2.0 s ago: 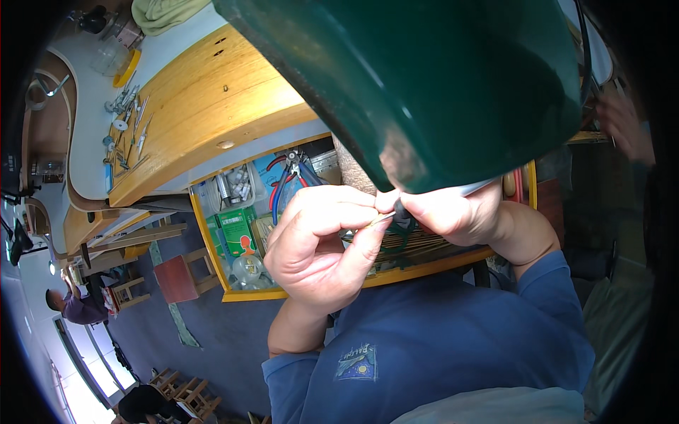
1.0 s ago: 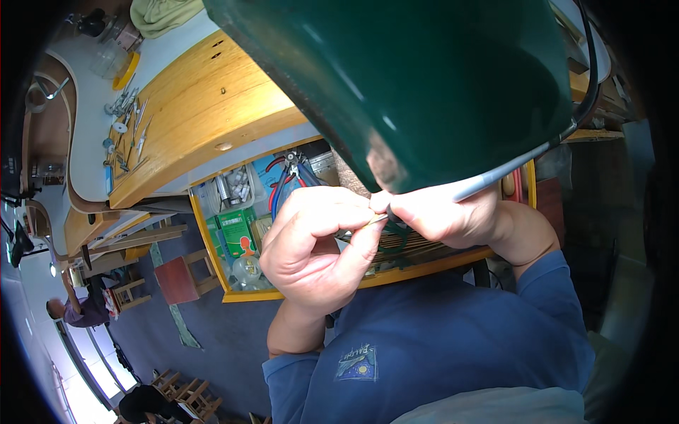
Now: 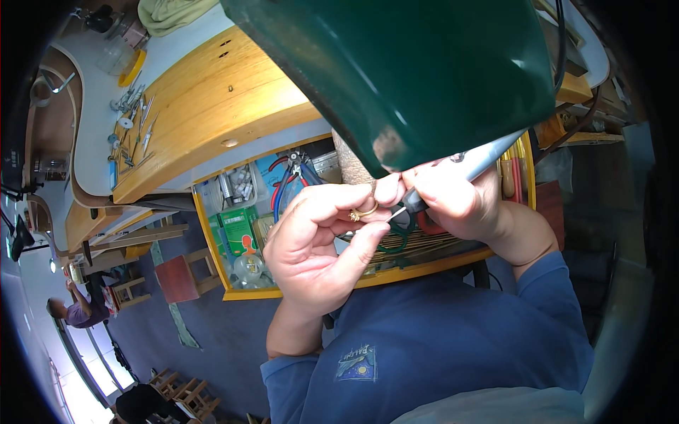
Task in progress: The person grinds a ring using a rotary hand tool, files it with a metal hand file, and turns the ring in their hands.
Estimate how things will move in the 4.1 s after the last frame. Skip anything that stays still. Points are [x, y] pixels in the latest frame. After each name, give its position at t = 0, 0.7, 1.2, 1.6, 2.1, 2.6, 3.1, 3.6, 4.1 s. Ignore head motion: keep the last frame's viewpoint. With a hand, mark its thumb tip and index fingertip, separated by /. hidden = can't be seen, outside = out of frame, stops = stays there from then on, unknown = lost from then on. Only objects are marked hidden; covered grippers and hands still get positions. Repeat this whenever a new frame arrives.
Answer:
gold ring: [363, 211] [371, 213] [375, 214] [374, 210] stops
silver rotary hand tool: [470, 164] [473, 164] [471, 167] [472, 168] [466, 178] [407, 200] [404, 199] [466, 185] [468, 181]
left hand: [377, 218]/[362, 190] [370, 219]/[359, 201] [372, 216]/[366, 203] [374, 213]/[358, 199] [377, 211]/[366, 200] stops
right hand: [406, 187]/[411, 167] [408, 177]/[421, 167] [404, 179]/[420, 169] [408, 183]/[421, 169] [407, 184]/[417, 170] [399, 195]/[404, 178] [397, 201]/[396, 182] [396, 208]/[400, 172] [399, 206]/[404, 160]

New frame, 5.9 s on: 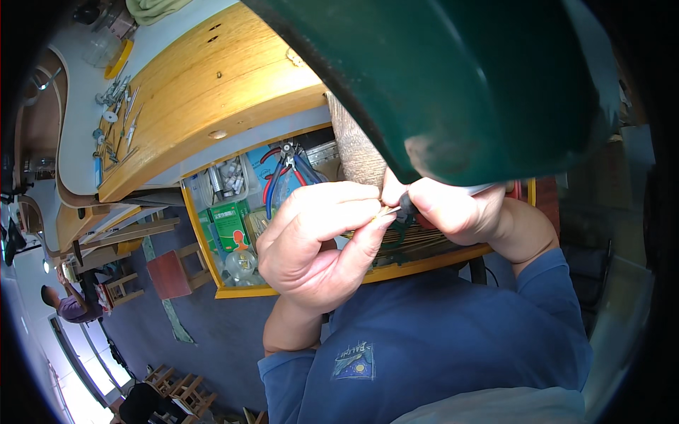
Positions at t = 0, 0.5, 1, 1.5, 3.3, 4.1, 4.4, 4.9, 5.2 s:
silver rotary hand tool: [473, 190] [478, 185] [478, 188] [478, 189] [479, 186] [480, 183] [480, 185] [479, 183] [480, 177]
right hand: [400, 206]/[408, 159] [403, 214]/[413, 162] [401, 207]/[417, 165] [399, 203]/[417, 165] [406, 209]/[425, 170] [401, 206]/[419, 171] [403, 207]/[421, 172] [406, 208]/[425, 175] [404, 198]/[424, 170]

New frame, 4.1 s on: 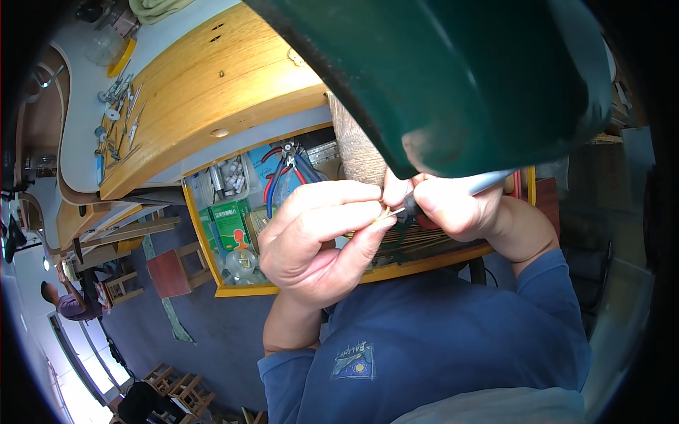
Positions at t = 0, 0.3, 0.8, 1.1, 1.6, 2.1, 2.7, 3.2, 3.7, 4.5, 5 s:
silver rotary hand tool: [478, 182] [479, 184] [478, 182] [480, 178] [479, 176] [417, 196] [414, 197] [411, 198] stops
right hand: [400, 205]/[418, 171] [402, 206]/[420, 171] [405, 207]/[424, 175] [403, 197]/[423, 169] [431, 171]/[411, 194] [416, 195]/[414, 186] [409, 199]/[422, 180] [409, 213]/[411, 186] [417, 199]/[406, 192] [409, 228]/[408, 187] [407, 225]/[409, 183]

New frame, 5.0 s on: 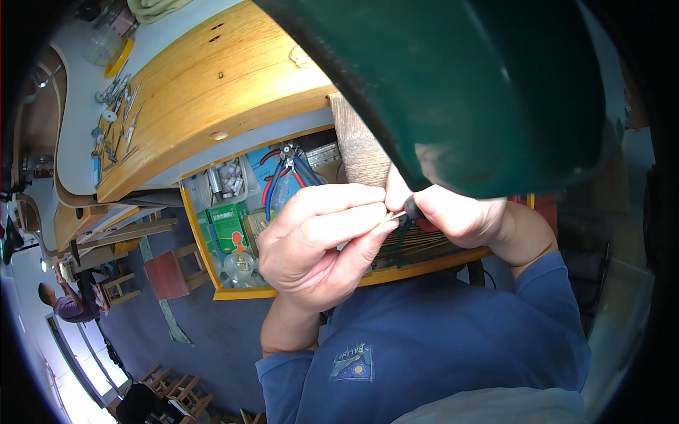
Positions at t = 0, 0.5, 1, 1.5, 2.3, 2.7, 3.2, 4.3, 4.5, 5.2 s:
gold ring: [387, 217] [387, 218] [386, 214] [340, 261] [287, 312] [322, 264] [342, 208] [341, 217] [340, 213] [359, 208]
silver rotary hand tool: [414, 207] [411, 209] [494, 182] [500, 289] [305, 174] [314, 157] stops
thin metal hand file: hidden hidden hidden hidden hidden hidden hidden [436, 172] [440, 180] [459, 179]
left hand: [388, 219]/[378, 208] [388, 219]/[380, 208] [386, 218]/[376, 207] [263, 253]/[272, 263] [283, 317]/[295, 310] [311, 262]/[322, 243] [335, 213]/[343, 214] [333, 216]/[339, 215] [328, 217]/[334, 207] [349, 219]/[353, 207]
right hand: [410, 230]/[412, 187] [406, 219]/[415, 179] [406, 208]/[414, 176] [376, 297]/[395, 278] [300, 210]/[312, 194] [453, 181]/[455, 175] [446, 187]/[449, 184] [434, 184]/[441, 181] [443, 190]/[450, 188] [464, 194]/[465, 187]

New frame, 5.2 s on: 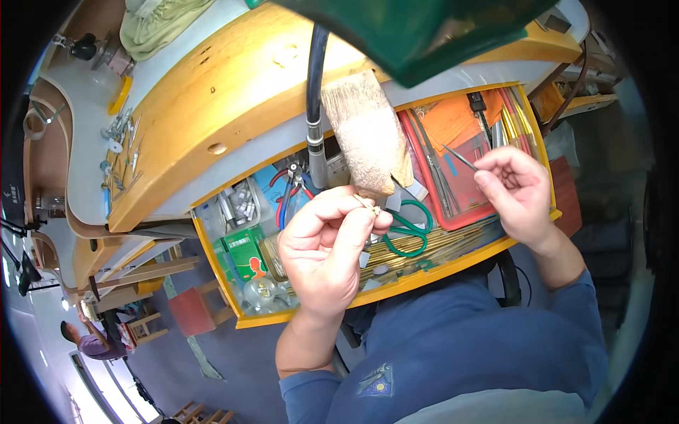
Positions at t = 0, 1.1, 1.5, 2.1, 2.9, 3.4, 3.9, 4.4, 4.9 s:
thin metal hand file: [468, 163] [410, 206] [397, 201] [381, 197] [411, 211] [397, 203] [399, 199] [401, 205] [409, 210]
left hand: [359, 217]/[360, 204] [369, 205]/[365, 195] [374, 205]/[367, 196] [372, 204]/[364, 197] [369, 207]/[371, 196] [377, 206]/[372, 198] [373, 203]/[370, 198] stops
right hand: [477, 178]/[476, 170] [437, 221]/[421, 209] [426, 221]/[408, 206] [418, 220]/[400, 204] [430, 226]/[419, 212] [422, 223]/[407, 208] [424, 221]/[406, 207] [431, 221]/[411, 207] [432, 228]/[415, 209]

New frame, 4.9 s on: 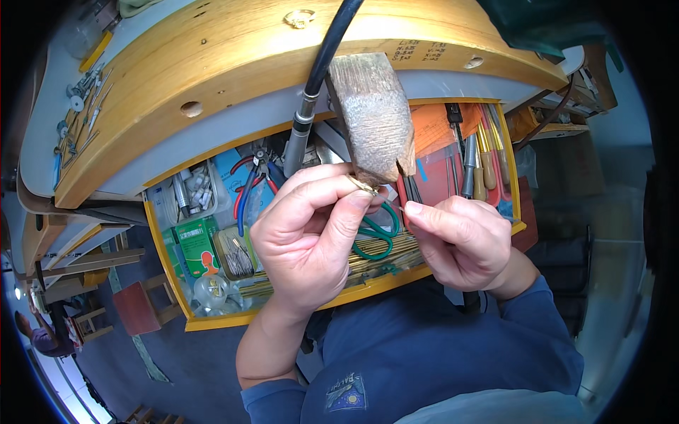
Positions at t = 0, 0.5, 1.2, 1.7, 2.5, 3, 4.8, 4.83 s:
thin metal hand file: [397, 207] [380, 202] [381, 201] [395, 201] stops
left hand: [361, 195]/[365, 183] [354, 197]/[353, 185] [360, 194]/[353, 184] [360, 194]/[358, 186] [364, 196]/[363, 187] [361, 194]/[355, 185] stops

